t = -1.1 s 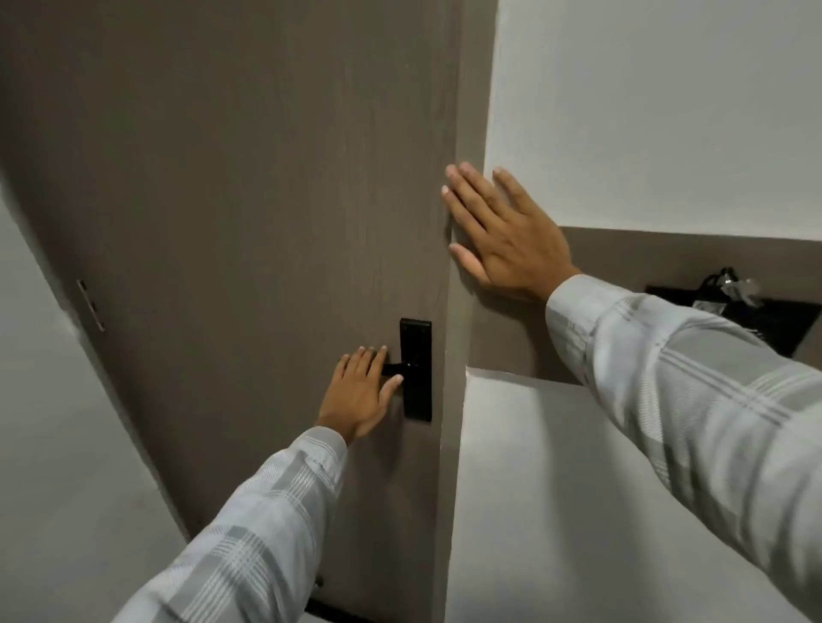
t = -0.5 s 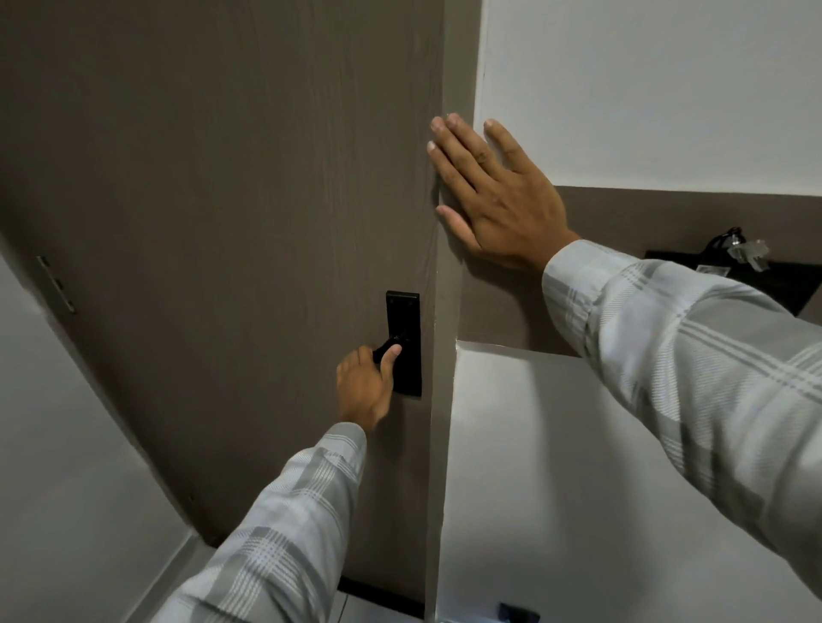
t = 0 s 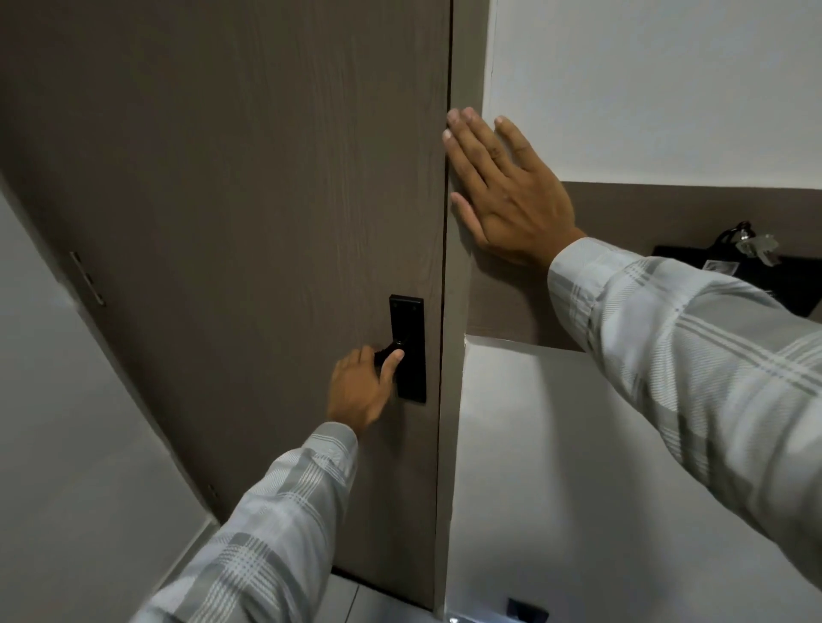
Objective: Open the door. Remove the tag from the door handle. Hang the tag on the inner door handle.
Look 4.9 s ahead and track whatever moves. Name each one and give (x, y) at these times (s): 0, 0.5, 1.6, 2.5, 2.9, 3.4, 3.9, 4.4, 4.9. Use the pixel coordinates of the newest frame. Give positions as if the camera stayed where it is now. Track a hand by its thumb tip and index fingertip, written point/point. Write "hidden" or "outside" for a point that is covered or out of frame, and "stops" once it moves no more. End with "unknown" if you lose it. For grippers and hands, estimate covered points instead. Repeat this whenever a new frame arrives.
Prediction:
brown wooden door with black handle: (276, 257) (271, 245) (232, 355) (117, 406) (111, 398) stops
white do-not-disturb tag: hidden (439, 375) (439, 375) (278, 493) (417, 518) outside outside outside outside
left hand: (395, 351)/(377, 369) (377, 370)/(351, 371) (245, 479)/(163, 419) (257, 540)/(136, 488) (406, 566)/(392, 515) (708, 611)/outside outside outside outside
right hand: (455, 184)/(455, 118) (473, 187)/(468, 116) (365, 447)/(351, 382) (286, 475)/(279, 476) (396, 497)/(397, 494) (751, 608)/(743, 611) outside outside outside

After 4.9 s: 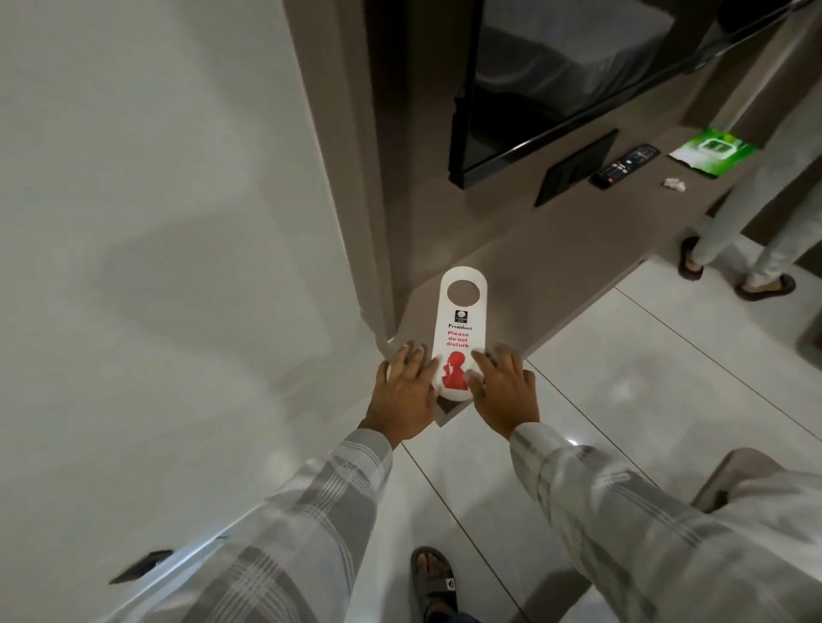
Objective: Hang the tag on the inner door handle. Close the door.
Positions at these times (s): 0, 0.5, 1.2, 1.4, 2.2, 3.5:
white do-not-disturb tag: (459, 334) (403, 409) hidden hidden hidden hidden
left hand: (436, 390)/(434, 356) outside unknown
right hand: (472, 375)/(477, 358) (113, 489)/(127, 426) unknown

